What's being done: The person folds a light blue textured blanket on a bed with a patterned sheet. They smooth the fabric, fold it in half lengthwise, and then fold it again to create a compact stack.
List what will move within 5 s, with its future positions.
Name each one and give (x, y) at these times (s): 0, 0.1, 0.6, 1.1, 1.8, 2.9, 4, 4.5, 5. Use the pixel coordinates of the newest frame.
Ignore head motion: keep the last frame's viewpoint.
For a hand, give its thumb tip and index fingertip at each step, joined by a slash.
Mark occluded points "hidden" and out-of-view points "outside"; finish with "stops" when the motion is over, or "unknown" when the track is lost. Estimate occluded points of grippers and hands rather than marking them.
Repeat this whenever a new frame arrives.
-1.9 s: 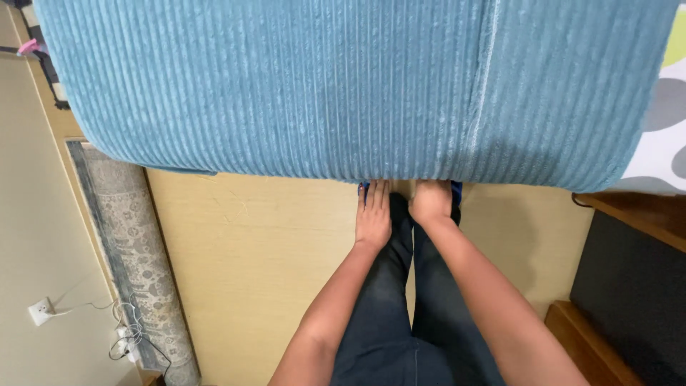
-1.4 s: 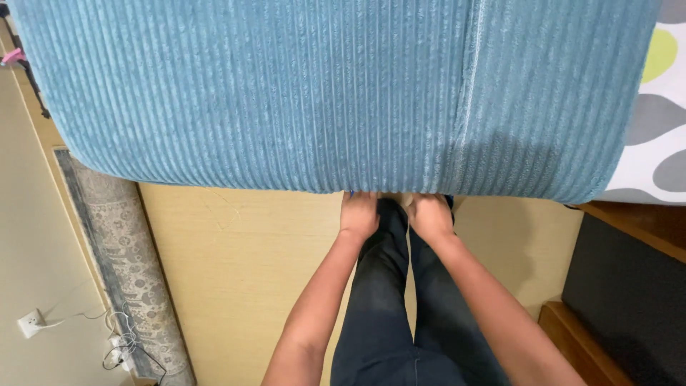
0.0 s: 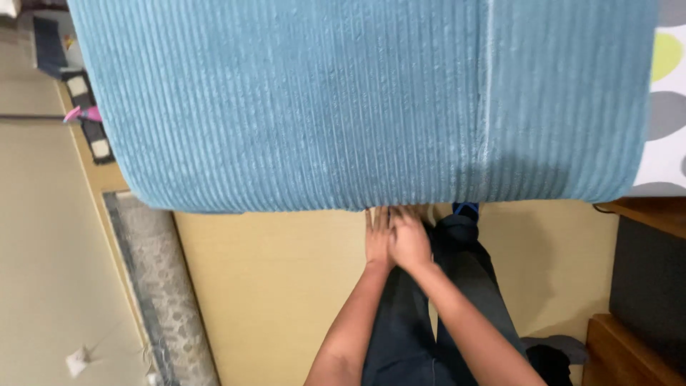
light blue ribbed blanket: (370, 102) (356, 95) (354, 97) (355, 106) (363, 96) (341, 133) (364, 125) (367, 120) (373, 115)
left hand: (394, 232)/(390, 208) (384, 233)/(386, 209) (380, 232)/(381, 209) (369, 208)/(368, 191) (367, 223)/(357, 209) (318, 230)/(319, 207) (329, 219)/(320, 201) (341, 223)/(329, 202) (347, 199)/(338, 186)
right hand: (394, 229)/(396, 206) (390, 231)/(394, 205) (382, 214)/(387, 201) (388, 219)/(390, 188) (381, 242)/(367, 211) (354, 230)/(350, 207) (356, 229)/(346, 203) (356, 222)/(348, 198) (358, 223)/(353, 197)

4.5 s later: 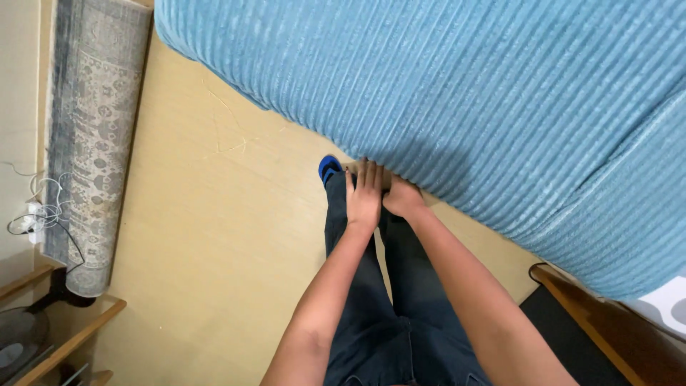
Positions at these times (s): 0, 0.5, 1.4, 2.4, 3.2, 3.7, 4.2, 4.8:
light blue ribbed blanket: (472, 107) (469, 102) (483, 86) (413, 78) (419, 85) (425, 95) (431, 84) (444, 92)
left hand: (378, 188)/(379, 162) (388, 164)/(383, 146) (364, 198)/(371, 167) (295, 183)/(293, 161) (328, 142)/(333, 131) (323, 139)/(326, 123) (319, 160)/(323, 137) (339, 145)/(330, 127)
right hand: (387, 194)/(391, 165) (385, 194)/(393, 166) (394, 232)/(396, 188) (338, 167)/(342, 134) (319, 171)/(330, 147) (342, 184)/(345, 157) (327, 163)/(342, 149) (319, 169)/(331, 152)

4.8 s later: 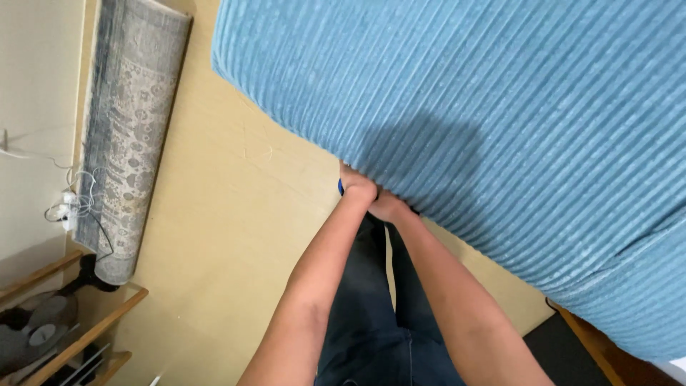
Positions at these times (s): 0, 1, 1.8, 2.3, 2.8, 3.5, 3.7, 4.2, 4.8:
light blue ribbed blanket: (488, 129) (512, 133) (429, 85) (455, 97) (456, 88) (436, 88) (437, 83) (450, 77) (393, 50)
left hand: (376, 174)/(367, 154) (336, 221)/(336, 186) (309, 172)/(320, 143) (334, 159)/(341, 145) (359, 145)/(365, 130) (277, 166)/(286, 143) (294, 163)/(307, 141) (324, 145)/(327, 129) (317, 138)/(324, 127)
right hand: (355, 196)/(366, 177) (387, 241)/(384, 214) (342, 180)/(351, 146) (352, 181)/(362, 153) (326, 195)/(329, 159) (325, 171)/(337, 141) (318, 149)/(340, 135) (324, 182)/(327, 149) (313, 167)/(303, 141)

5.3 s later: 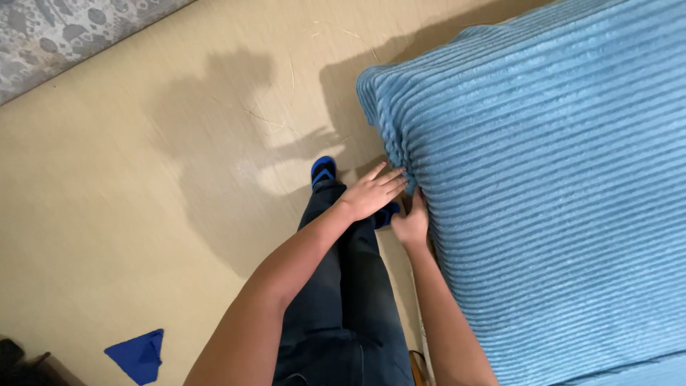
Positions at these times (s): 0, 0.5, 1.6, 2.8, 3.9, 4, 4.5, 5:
light blue ribbed blanket: (557, 188) (562, 193) (570, 231) (559, 249) (525, 194) (527, 191) (516, 153) (525, 154)
left hand: (389, 196)/(403, 183) (403, 185)/(405, 183) (395, 190)/(411, 176) (396, 190)/(401, 181) (373, 112)/(401, 134) (380, 127)/(401, 149) (377, 124)/(407, 138) (376, 131)/(399, 131)
right hand: (400, 213)/(420, 181) (393, 208)/(416, 180) (384, 196)/(405, 183) (398, 202)/(418, 187) (381, 159)/(411, 164) (392, 152)/(421, 161) (398, 150)/(410, 155) (400, 142)/(413, 150)

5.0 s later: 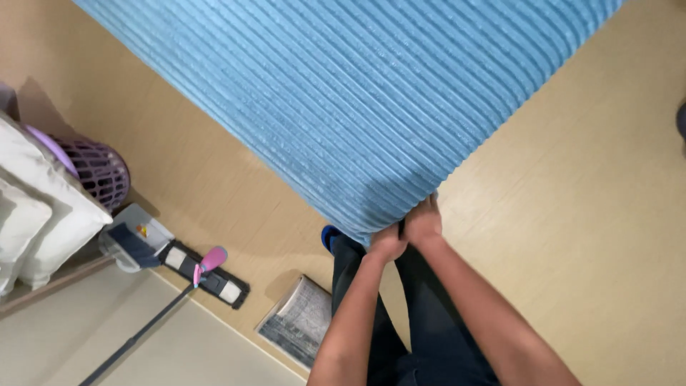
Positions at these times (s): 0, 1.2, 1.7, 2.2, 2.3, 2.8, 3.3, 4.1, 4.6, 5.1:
light blue ribbed blanket: (359, 86) (371, 108) (384, 106) (385, 104) (384, 107) (381, 114) (376, 117) (368, 100) (369, 93) (375, 91)
left hand: (409, 234)/(397, 209) (402, 245)/(399, 223) (402, 245)/(401, 229) (398, 243)/(397, 225) (395, 251)/(392, 226) (386, 253)/(387, 227) (394, 251)/(401, 228) (390, 258)/(392, 225) (395, 260)/(390, 226) (389, 243)/(388, 220)
right hand: (407, 213)/(408, 193) (404, 233)/(403, 211) (403, 219)/(402, 201) (402, 225)/(403, 202) (398, 232)/(398, 211) (405, 222)/(410, 210) (409, 225)/(414, 205) (418, 227)/(406, 208) (410, 224)/(409, 219) (395, 215)/(395, 197)

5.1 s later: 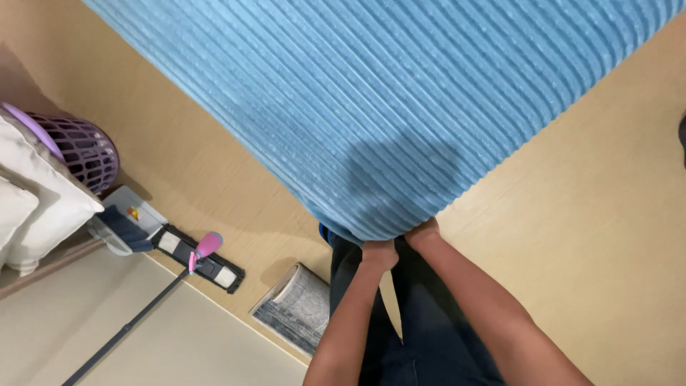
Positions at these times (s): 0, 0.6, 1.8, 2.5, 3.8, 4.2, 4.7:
light blue ribbed blanket: (386, 91) (390, 102) (399, 95) (392, 124) (390, 119) (372, 123) (332, 91)
left hand: (393, 250)/(392, 226) (393, 250)/(390, 226) (404, 249)/(394, 217) (353, 265)/(358, 240) (366, 248)/(375, 232) (344, 248)/(355, 235) (349, 238)/(363, 224)
right hand: (399, 221)/(399, 202) (406, 242)/(403, 223) (404, 235)/(398, 210) (364, 266)/(361, 235) (362, 254)/(368, 236) (360, 259)/(374, 232) (361, 255)/(361, 221)

